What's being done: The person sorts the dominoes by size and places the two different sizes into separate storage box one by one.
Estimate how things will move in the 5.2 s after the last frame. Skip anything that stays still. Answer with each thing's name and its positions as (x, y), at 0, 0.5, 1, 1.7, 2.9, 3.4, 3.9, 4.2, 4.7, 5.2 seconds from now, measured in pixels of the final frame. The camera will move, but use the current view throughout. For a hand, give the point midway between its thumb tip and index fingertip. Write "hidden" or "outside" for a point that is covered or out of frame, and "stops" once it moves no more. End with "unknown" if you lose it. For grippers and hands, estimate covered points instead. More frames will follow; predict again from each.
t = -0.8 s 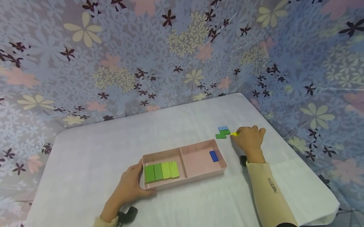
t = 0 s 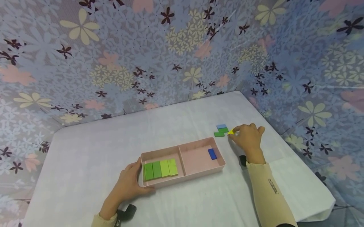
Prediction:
small yellow domino: (231, 132) (227, 132) (221, 134) (210, 142) (205, 155) stops
right hand: (236, 133) (231, 133) (224, 135) (214, 143) (208, 155) (209, 155) (210, 157) (211, 157) stops

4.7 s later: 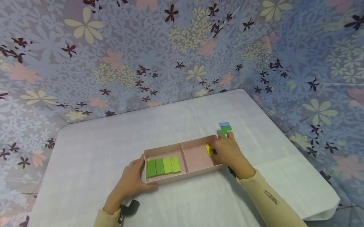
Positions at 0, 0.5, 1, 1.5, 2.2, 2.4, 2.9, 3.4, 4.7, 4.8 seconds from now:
right hand: (216, 152) (216, 152) (215, 153) (217, 142) (225, 130) (226, 129) (228, 131) (226, 132) stops

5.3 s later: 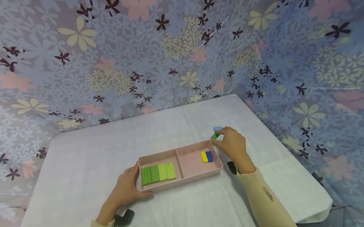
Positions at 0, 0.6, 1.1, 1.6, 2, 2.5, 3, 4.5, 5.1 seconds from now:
small green domino: (215, 136) (215, 142) (208, 149) (202, 153) (198, 157) (196, 159) (197, 159) (198, 158) (199, 157)
right hand: (217, 137) (217, 145) (211, 152) (207, 158) (203, 159) (202, 162) (203, 163) (203, 163) (207, 162)

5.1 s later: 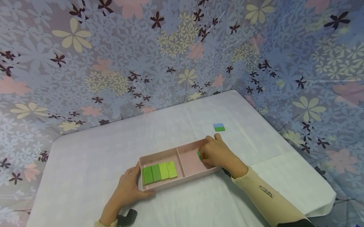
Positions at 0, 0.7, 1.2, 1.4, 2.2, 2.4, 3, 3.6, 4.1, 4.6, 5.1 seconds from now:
right hand: (207, 160) (208, 160) (207, 156) (207, 148) (209, 139) (209, 136) (220, 126) (222, 124) (223, 127) stops

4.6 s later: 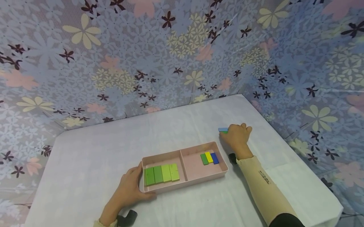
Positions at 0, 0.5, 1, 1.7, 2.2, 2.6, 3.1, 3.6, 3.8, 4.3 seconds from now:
small green domino: (224, 132) (224, 133) (221, 132) (213, 140) (207, 147) (203, 156) (200, 159) (198, 162) stops
right hand: (230, 134) (228, 133) (224, 133) (215, 142) (210, 150) (207, 158) (205, 163) (203, 165) stops

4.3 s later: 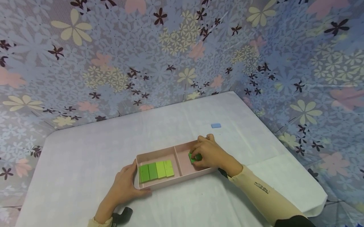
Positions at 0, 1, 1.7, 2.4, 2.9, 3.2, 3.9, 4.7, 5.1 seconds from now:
right hand: (197, 161) (200, 162) (200, 161) (201, 153) (206, 142) (209, 134) (219, 126) (222, 127) (222, 127)

